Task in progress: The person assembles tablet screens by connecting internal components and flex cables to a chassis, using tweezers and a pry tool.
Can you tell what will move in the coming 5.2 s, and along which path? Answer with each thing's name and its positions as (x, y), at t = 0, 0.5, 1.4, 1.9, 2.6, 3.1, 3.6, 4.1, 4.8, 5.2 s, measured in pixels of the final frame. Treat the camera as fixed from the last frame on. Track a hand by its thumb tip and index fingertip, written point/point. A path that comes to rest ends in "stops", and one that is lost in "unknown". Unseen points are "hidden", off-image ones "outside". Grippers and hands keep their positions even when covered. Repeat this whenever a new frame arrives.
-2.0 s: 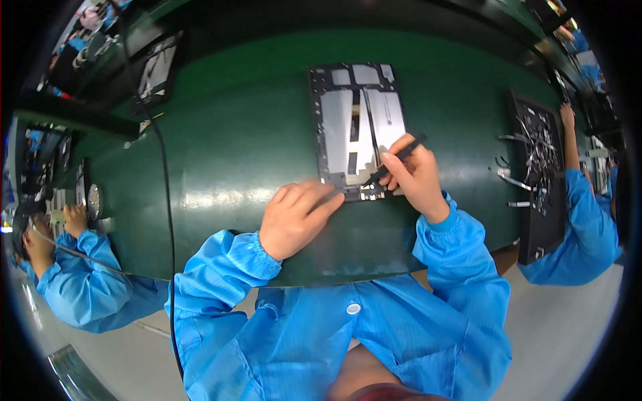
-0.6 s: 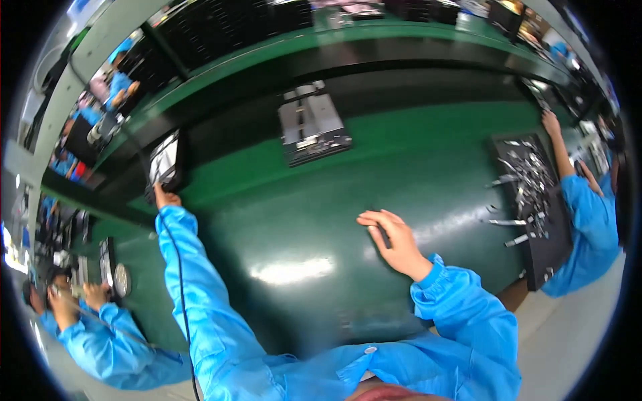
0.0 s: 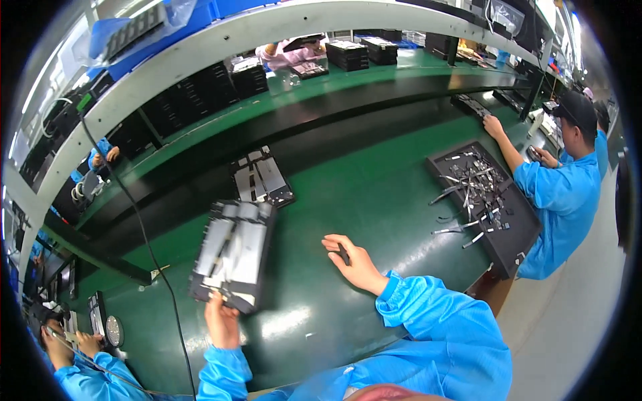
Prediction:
tablet screen chassis with flex cables: (234, 254) (308, 264) (312, 261) (313, 262) (316, 256) stops
black tweezers: (343, 254) (349, 244) (352, 250) (371, 275) (386, 260) (338, 278) (334, 293) (330, 289) stops
left hand: (212, 290)/(216, 290) (313, 317)/(327, 319) (304, 315)/(278, 286) (308, 322)/(283, 286) (314, 313)/(289, 283) (302, 310)/(299, 297) (313, 314)/(314, 308) (309, 310)/(304, 298) (309, 313)/(306, 307) (309, 313)/(306, 307)
right hand: (330, 255)/(328, 237) (335, 248)/(337, 227) (341, 264)/(342, 233) (359, 303)/(353, 258) (371, 278)/(368, 251) (327, 285)/(316, 270) (325, 300)/(313, 288) (320, 301)/(311, 286) (319, 300)/(306, 284) (319, 299)/(305, 284)

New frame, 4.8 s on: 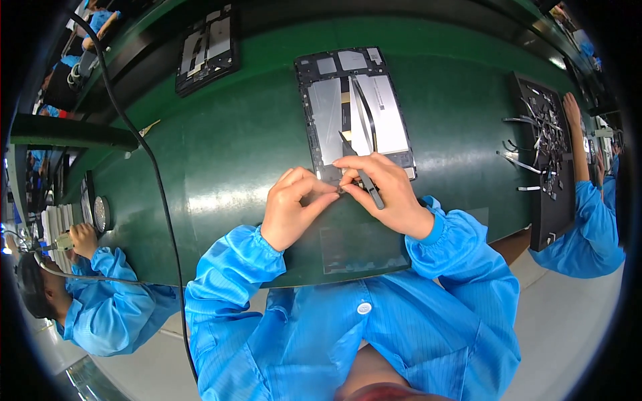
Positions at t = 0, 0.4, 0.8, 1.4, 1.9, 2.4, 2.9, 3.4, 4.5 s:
black tweezers: (364, 175) (362, 174) (366, 175) (377, 169) (384, 193) (398, 180) (380, 198) (399, 214) (375, 215)
left hand: (331, 198)/(329, 190) (330, 199)/(330, 191) (310, 208)/(332, 193) (319, 206)/(337, 189) (323, 207)/(336, 189) (322, 204)/(337, 188) (316, 210)/(332, 193) (321, 228)/(329, 214) (336, 263)/(354, 243)
right hand: (349, 185)/(339, 162) (349, 184)/(337, 161) (351, 185)/(339, 161) (363, 179)/(349, 157) (367, 201)/(357, 183) (381, 184)/(374, 177) (364, 200)/(353, 187) (386, 217)/(373, 209) (359, 224)/(367, 217)

